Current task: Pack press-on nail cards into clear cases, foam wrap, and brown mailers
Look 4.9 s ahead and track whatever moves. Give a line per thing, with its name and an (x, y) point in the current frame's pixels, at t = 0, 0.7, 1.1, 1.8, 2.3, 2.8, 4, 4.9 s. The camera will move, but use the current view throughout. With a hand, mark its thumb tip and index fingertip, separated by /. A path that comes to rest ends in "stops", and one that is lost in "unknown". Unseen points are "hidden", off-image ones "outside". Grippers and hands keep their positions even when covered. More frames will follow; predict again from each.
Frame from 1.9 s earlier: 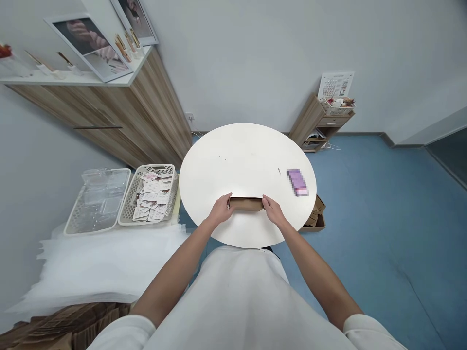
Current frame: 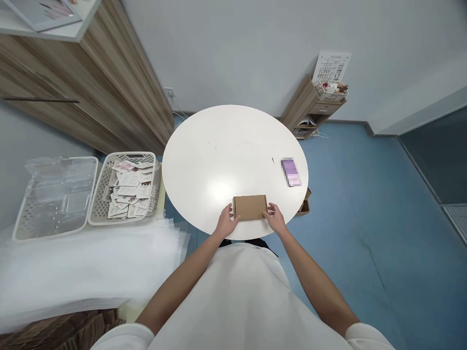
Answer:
brown cardboard mailer box: (250, 207) (254, 210) (288, 216) (304, 202) stops
left hand: (239, 216)/(231, 205) (264, 207)/(255, 199) (316, 206)/(304, 198) (320, 215)/(309, 208) (269, 210)/(262, 203) (209, 234)/(205, 228) (123, 205)/(117, 193) (122, 212)/(118, 203)
right hand: (265, 212)/(269, 204) (288, 205)/(285, 197) (332, 211)/(329, 206) (333, 210)/(336, 209) (300, 196)/(298, 189) (223, 238)/(221, 236) (136, 195)/(134, 194) (136, 199)/(129, 196)

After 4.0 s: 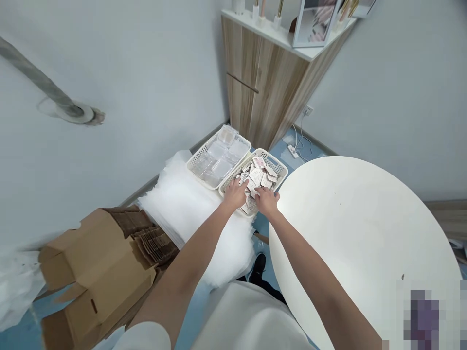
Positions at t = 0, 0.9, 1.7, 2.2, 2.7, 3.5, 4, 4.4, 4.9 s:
press-on nail card: hidden (244, 186) (295, 233) (377, 320) outside (353, 300) (295, 249) (290, 243) (289, 237)
left hand: (244, 194)/(248, 181) (239, 197)/(241, 188) (282, 236)/(280, 232) (360, 312)/(350, 293) (396, 342)/(379, 322) (339, 305)/(348, 279) (288, 257)/(289, 236) (281, 253)/(284, 234) (279, 249)/(280, 231)
right hand: (258, 195)/(255, 190) (253, 195)/(249, 187) (305, 239)/(302, 225) (395, 329)/(384, 306) outside (353, 317)/(361, 289) (295, 261)/(300, 242) (289, 255)/(296, 238) (291, 254)/(297, 242)

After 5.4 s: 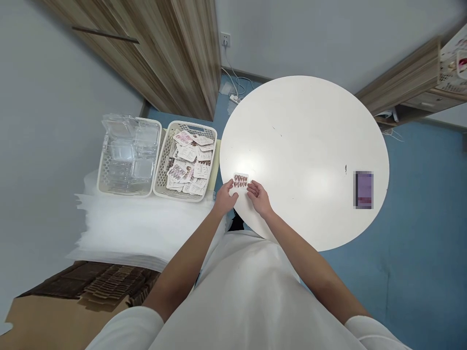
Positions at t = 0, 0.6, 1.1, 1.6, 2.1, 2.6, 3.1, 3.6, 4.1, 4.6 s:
clear hinged plastic case: hidden hidden hidden hidden hidden hidden (141, 167) (139, 173) (151, 213) (261, 263)
left hand: (236, 194)/(233, 179) (233, 192)/(229, 180) (238, 202)/(231, 192) (226, 245)/(220, 233) (179, 274)/(175, 254) (146, 211)/(142, 202) (145, 177)/(131, 171) (142, 181)/(130, 176) (137, 223)/(124, 211) (250, 272)/(249, 256)
right hand: (248, 192)/(251, 180) (248, 194)/(252, 182) (261, 206)/(261, 191) (260, 227)/(255, 222) (199, 251)/(192, 247) (162, 190)/(158, 184) (151, 174)/(145, 161) (147, 176)/(137, 164) (159, 215)/(163, 193) (270, 263)/(269, 241)

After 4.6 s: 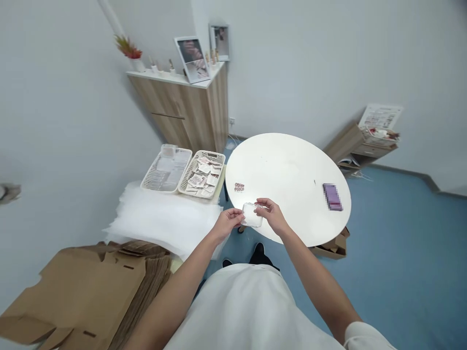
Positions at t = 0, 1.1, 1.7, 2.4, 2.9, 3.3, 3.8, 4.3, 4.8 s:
clear hinged plastic case: (252, 215) (312, 209) (309, 203) (304, 205) (302, 205) (295, 206) (290, 208) (290, 204) (291, 204)
left hand: (244, 216)/(244, 215) (313, 219)/(307, 201) (308, 214)/(303, 194) (299, 210)/(295, 200) (299, 214)/(293, 205) (292, 215)/(287, 207) (286, 219)/(282, 211) (285, 218)/(282, 208) (282, 218)/(278, 207)
right hand: (257, 210)/(257, 202) (323, 211)/(320, 212) (317, 215)/(315, 202) (317, 202)/(312, 199) (316, 204)/(309, 201) (306, 214)/(303, 206) (301, 217)/(299, 211) (301, 217)/(298, 209) (307, 216)/(305, 211)

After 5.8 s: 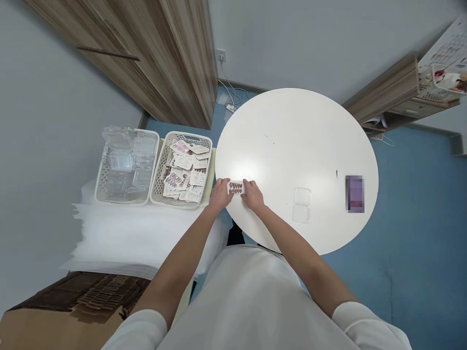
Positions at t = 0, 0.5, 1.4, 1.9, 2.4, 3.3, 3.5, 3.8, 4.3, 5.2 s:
press-on nail card: (236, 188) (253, 200) (299, 213) (301, 213) (300, 214) (321, 227) stops
clear hinged plastic case: (301, 207) (301, 207) (301, 207) (302, 207) (302, 209) (323, 222) (326, 225) (324, 227) stops
left hand: (232, 192)/(231, 180) (248, 208)/(248, 190) (292, 220)/(293, 204) (293, 221)/(289, 200) (295, 223)/(290, 211) (316, 235)/(306, 223) (318, 238)/(308, 223) (313, 237)/(305, 223) (314, 234)/(308, 223) (318, 237)/(309, 228)
right hand: (243, 195)/(242, 180) (258, 209)/(260, 190) (303, 222)/(303, 205) (305, 224)/(307, 204) (306, 222)/(306, 205) (335, 220)/(327, 214) (338, 216)/(328, 211) (339, 218)/(329, 213) (341, 228)/(333, 219) (334, 234)/(326, 225)

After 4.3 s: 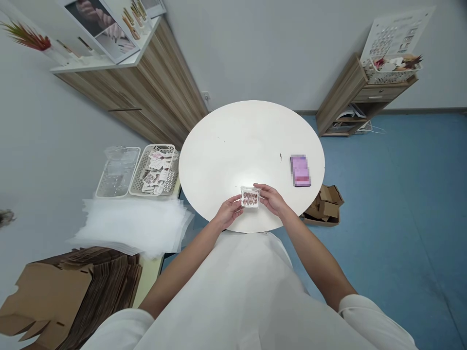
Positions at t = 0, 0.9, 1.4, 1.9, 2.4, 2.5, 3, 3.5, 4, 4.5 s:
press-on nail card: (250, 198) (252, 198) (233, 196) (197, 184) (190, 172) stops
clear hinged plastic case: (250, 197) (252, 198) (233, 195) (196, 183) (190, 172) stops
left hand: (241, 202)/(243, 196) (246, 205)/(247, 202) (228, 202)/(228, 195) (194, 192)/(193, 185) (188, 182)/(187, 175) (188, 181)/(187, 173) (188, 182)/(185, 173) (189, 185)/(182, 177) (187, 219)/(186, 213) (163, 243)/(159, 235)
right hand: (260, 192)/(256, 187) (261, 201)/(261, 197) (240, 198)/(243, 194) (199, 189)/(206, 182) (192, 178)/(196, 174) (193, 177)/(199, 171) (193, 178)/(199, 170) (199, 189)/(204, 179) (213, 203)/(215, 199) (176, 218)/(177, 213)

